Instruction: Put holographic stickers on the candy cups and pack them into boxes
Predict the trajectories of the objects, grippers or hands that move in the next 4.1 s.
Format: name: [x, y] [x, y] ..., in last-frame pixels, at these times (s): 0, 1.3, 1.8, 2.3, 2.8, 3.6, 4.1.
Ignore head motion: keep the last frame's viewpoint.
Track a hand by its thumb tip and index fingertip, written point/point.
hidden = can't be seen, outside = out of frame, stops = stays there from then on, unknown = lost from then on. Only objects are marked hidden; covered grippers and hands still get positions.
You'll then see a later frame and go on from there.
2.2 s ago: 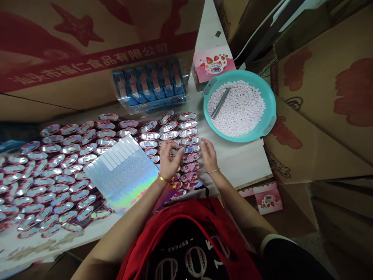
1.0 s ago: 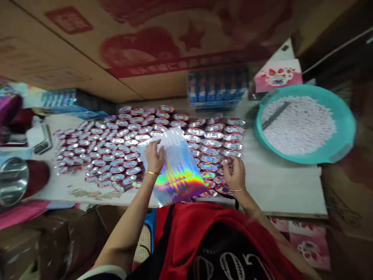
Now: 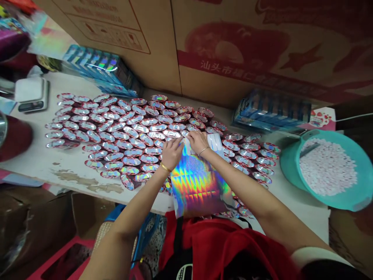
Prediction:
holographic sticker strip: [186, 145] [202, 179] [270, 214] [264, 205] [262, 206] [262, 206] hidden
left hand: [183, 149]/[186, 146] [191, 175]/[170, 156] [255, 203]/[249, 182] [252, 190]/[254, 173] [270, 197]/[264, 191] [247, 198]/[246, 199] [235, 190]/[234, 182]
right hand: [188, 135]/[188, 138] [214, 155]/[201, 153] [272, 209]/[267, 212] [267, 194]/[265, 195] [279, 200]/[274, 190] [265, 204]/[262, 207] [262, 207]/[263, 198]

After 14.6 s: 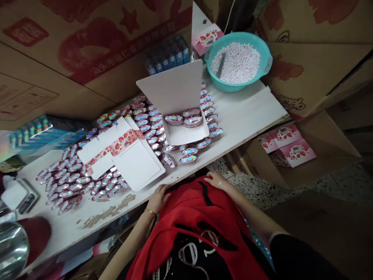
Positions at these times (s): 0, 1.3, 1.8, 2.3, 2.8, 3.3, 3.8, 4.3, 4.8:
pair of candy cups: [188, 156] [188, 156] [188, 156] [188, 156] [188, 156] [189, 156] [173, 130] stops
left hand: [168, 194]/[169, 186] [172, 192]/[173, 179] [175, 193]/[174, 177] [182, 191]/[183, 183] [184, 145]/[184, 140] [190, 163]/[190, 158] [175, 131]/[173, 126] [188, 155]/[189, 152] [196, 158]/[197, 145]

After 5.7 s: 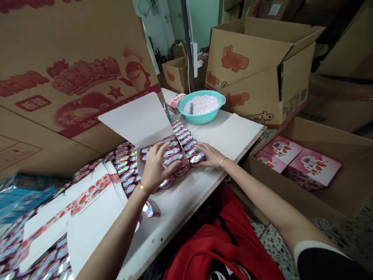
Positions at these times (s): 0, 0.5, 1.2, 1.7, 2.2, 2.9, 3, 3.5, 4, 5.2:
pink strawberry display box: [157, 153] [157, 153] [157, 153] [157, 153] [157, 153] [155, 158] [155, 157] [154, 160] [156, 162] [163, 159]
handful of candy cups: [197, 156] [205, 160] [173, 166] [149, 161] [153, 166] [152, 168] [152, 168] hidden hidden hidden
left hand: [181, 161]/[175, 144] [206, 173]/[207, 157] [176, 174]/[169, 149] [153, 168]/[151, 150] [159, 174]/[159, 155] [134, 155]/[131, 150] [132, 154]/[132, 150] [141, 155]/[138, 148] [137, 156]/[146, 150] [154, 163]/[151, 152]
right hand: [197, 164]/[193, 146] [206, 170]/[199, 153] [198, 151]/[197, 144] [169, 163]/[167, 158] [168, 166]/[168, 159] [168, 172]/[169, 144] [168, 172]/[169, 144] [167, 176]/[166, 145] [171, 137]/[173, 131] unknown

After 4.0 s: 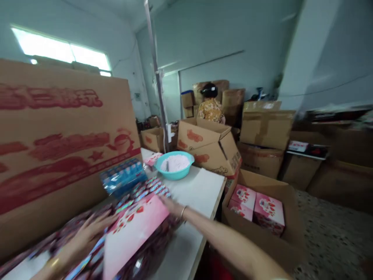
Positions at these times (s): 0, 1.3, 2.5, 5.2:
stack of flat strawberry-print box blanks: [26, 268] [26, 268] [26, 268] outside
pink strawberry display box: [137, 232] [146, 224] [143, 224] hidden
left hand: [110, 229]/[123, 219] [136, 233]/[132, 219] [139, 237]/[135, 228] outside

